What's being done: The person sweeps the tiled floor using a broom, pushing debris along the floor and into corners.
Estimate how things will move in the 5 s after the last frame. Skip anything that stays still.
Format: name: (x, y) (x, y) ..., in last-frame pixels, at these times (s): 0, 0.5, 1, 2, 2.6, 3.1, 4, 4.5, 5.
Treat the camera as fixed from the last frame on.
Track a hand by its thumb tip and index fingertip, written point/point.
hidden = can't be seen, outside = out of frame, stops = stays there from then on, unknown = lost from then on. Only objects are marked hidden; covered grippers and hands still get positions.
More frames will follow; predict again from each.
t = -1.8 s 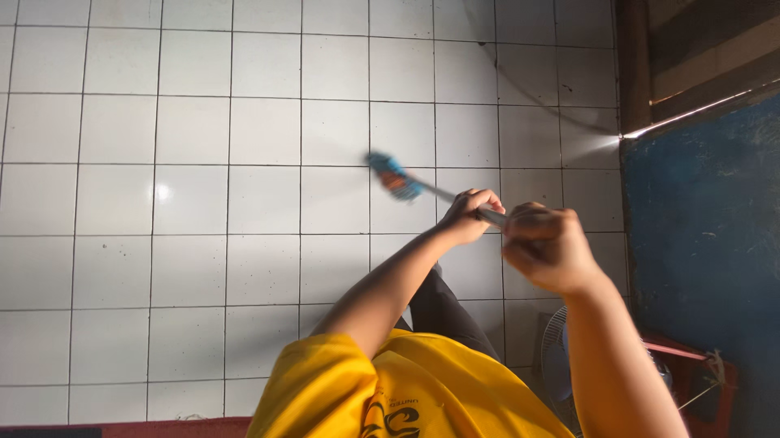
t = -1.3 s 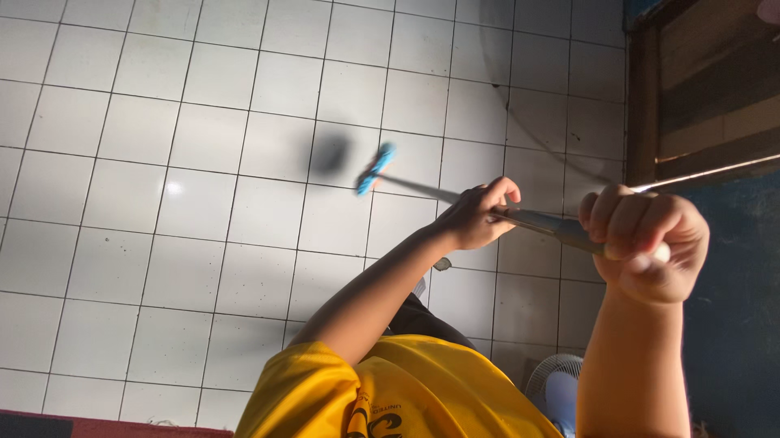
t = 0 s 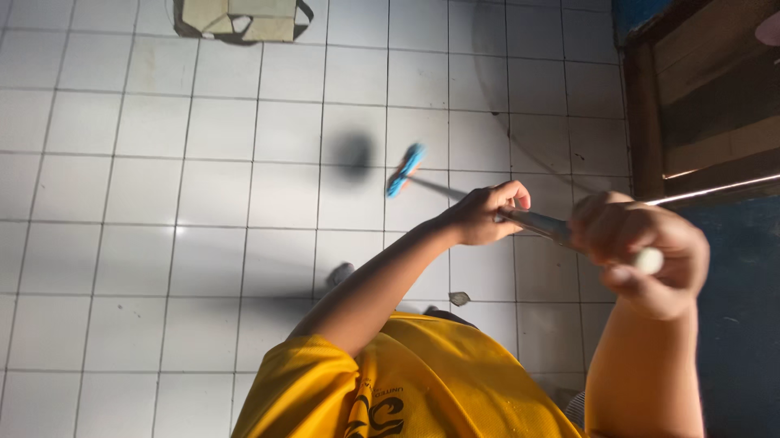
broom with blue head and gray handle: (453, 195) (281, 202) (385, 155) (301, 123) (425, 33) outside outside outside outside
left hand: (524, 225)/(521, 206) (347, 214)/(342, 212) (430, 197)/(430, 193) (363, 145)/(354, 145) (459, 97)/(453, 95) (368, 39)/(368, 27) (400, 30)/(401, 29) outside (404, 3)/outside
right hand: (608, 266)/(623, 266) (364, 203)/(376, 211) (380, 193)/(396, 200) (378, 109)/(387, 117) (408, 52)/(430, 50) outside outside outside outside

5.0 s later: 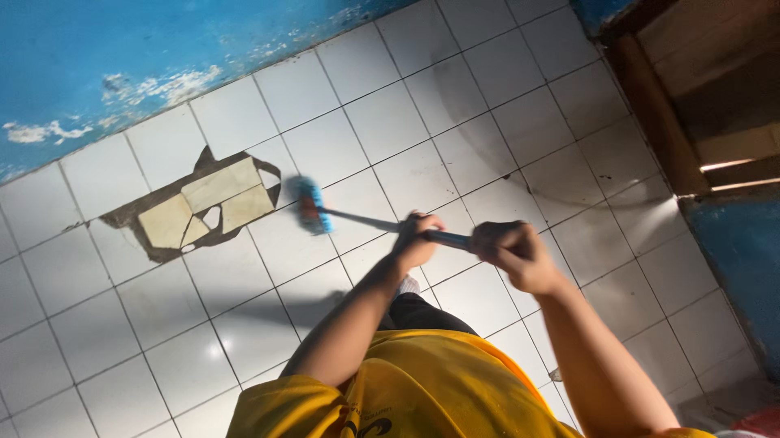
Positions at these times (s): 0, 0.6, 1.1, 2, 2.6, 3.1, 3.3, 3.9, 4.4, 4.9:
broom with blue head and gray handle: (388, 226) (462, 159) (261, 137) (402, 62) (273, 82) outside outside (497, 64) (482, 70) (428, 114)
left hand: (436, 234)/(440, 231) (513, 217)/(523, 201) (327, 164)/(318, 161) (440, 136)/(440, 133) (328, 114)/(319, 112) (406, 18)/(400, 22) outside/(451, 4) (496, 145)/(498, 150) (484, 163)/(496, 149) (440, 196)/(431, 180)
right hand: (487, 255)/(503, 270) (543, 264)/(552, 272) (344, 166)/(353, 166) (367, 122)/(383, 118) (358, 89)/(351, 84) outside outside (535, 85)/(524, 83) (545, 149)/(541, 171) (519, 165)/(492, 184)

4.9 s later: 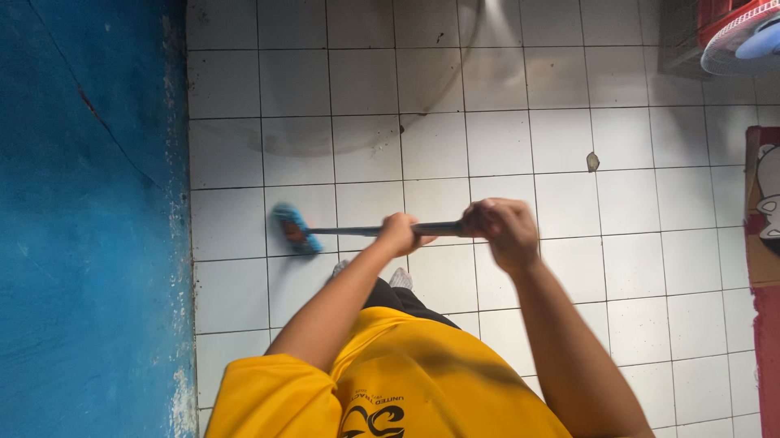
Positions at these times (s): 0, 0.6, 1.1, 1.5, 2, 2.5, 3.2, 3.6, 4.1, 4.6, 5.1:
broom with blue head and gray handle: (368, 231) (434, 132) (271, 133) (289, 129) (360, 41) (238, 66) (335, 26) outside (230, 18) outside outside
left hand: (436, 239)/(415, 238) (475, 166)/(471, 166) (347, 160)/(334, 147) (359, 170)/(345, 166) (416, 112)/(401, 108) (331, 110)/(318, 101) (405, 70)/(407, 64) outside (298, 14)/(290, 24) outside outside
right hand: (491, 201)/(496, 232) (480, 217)/(476, 199) (380, 115)/(390, 125) (369, 96)/(370, 121) (330, 94)/(349, 90) (330, 28)/(350, 44) outside outside outside outside outside

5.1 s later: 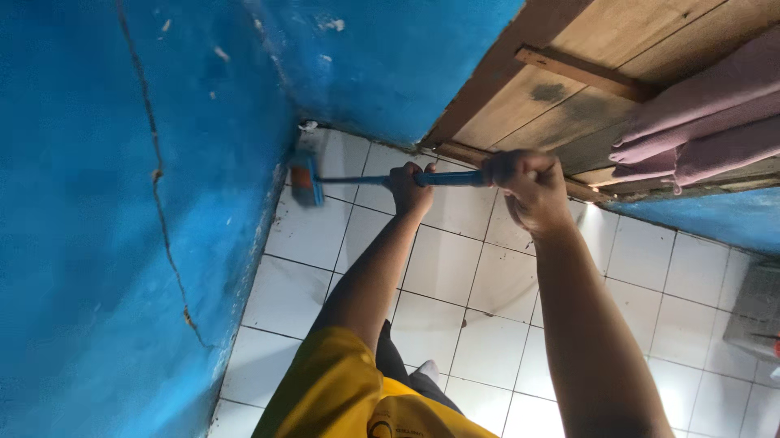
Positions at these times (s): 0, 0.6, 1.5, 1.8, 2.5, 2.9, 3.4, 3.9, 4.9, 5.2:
broom with blue head and gray handle: (378, 180) (452, 200) (420, 183) (460, 208) (457, 217) (553, 266) (455, 236) (473, 303) (484, 392) outside
small white crumpled scrap: (308, 125) hidden hidden (415, 188) (530, 244) stops
left hand: (436, 166)/(422, 181) (511, 215)/(488, 224) (463, 198)/(455, 203) (522, 242)/(501, 236) (489, 249)/(477, 245) (573, 318)/(570, 307) (484, 281)/(474, 265) (489, 343)/(479, 327) (495, 423)/(485, 398) outside
right hand: (495, 174)/(518, 191) (599, 248)/(596, 256) (537, 215)/(544, 231) (703, 284)/(697, 303) (572, 304)/(584, 318) (701, 430)/(698, 412) (599, 345)/(605, 334) (643, 419)/(615, 437) outside outside

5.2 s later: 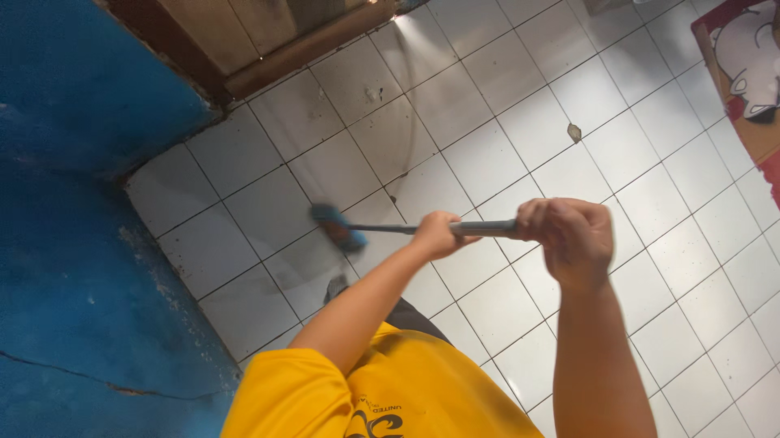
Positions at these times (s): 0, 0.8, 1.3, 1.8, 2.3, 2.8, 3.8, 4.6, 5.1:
broom with blue head and gray handle: (407, 230) (418, 175) (297, 159) (330, 27) (183, 83) (218, 62) (257, 77) (340, 63) (289, 187)
small white crumpled scrap: (373, 94) (368, 46) (383, 49) stops
left hand: (481, 238)/(457, 240) (494, 207)/(477, 193) (358, 177)/(355, 160) (410, 76)/(399, 66) (287, 112)/(267, 102) (296, 81)/(296, 84) (326, 113)/(325, 104) (411, 112)/(413, 103) (347, 202)/(343, 194)
right hand: (561, 203)/(558, 242) (627, 255)/(628, 256) (397, 133)/(398, 147) (371, 42)/(386, 50) (292, 23)/(300, 32) outside (338, 39)/(346, 47) (511, 68)/(510, 78) (385, 178)/(381, 189)

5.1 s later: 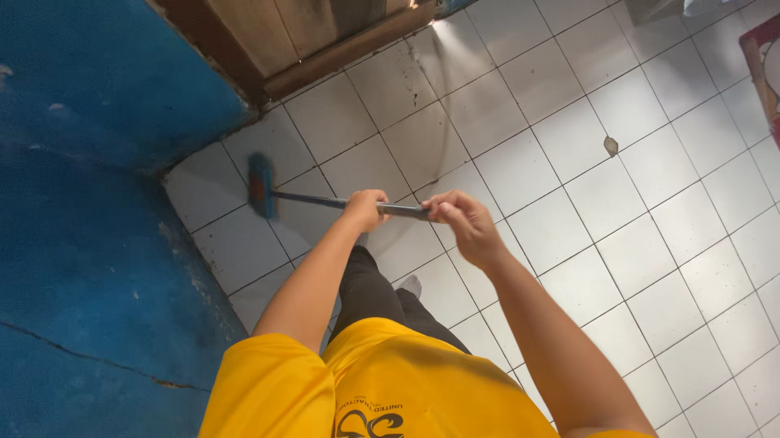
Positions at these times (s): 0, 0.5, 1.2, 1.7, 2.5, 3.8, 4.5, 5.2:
broom with blue head and gray handle: (340, 203) (433, 188) (343, 65) (387, 37) (455, 25) (442, 7) outside outside
left hand: (390, 216)/(385, 208) (485, 207)/(472, 208) (409, 107)/(404, 102) (433, 84)/(440, 76) (498, 71)/(495, 54) (469, 56)/(469, 35) outside (580, 2)/outside
right hand: (444, 204)/(439, 215) (497, 237)/(518, 253) (499, 38)/(489, 45) (496, 1)/(501, 17) outside outside outside outside

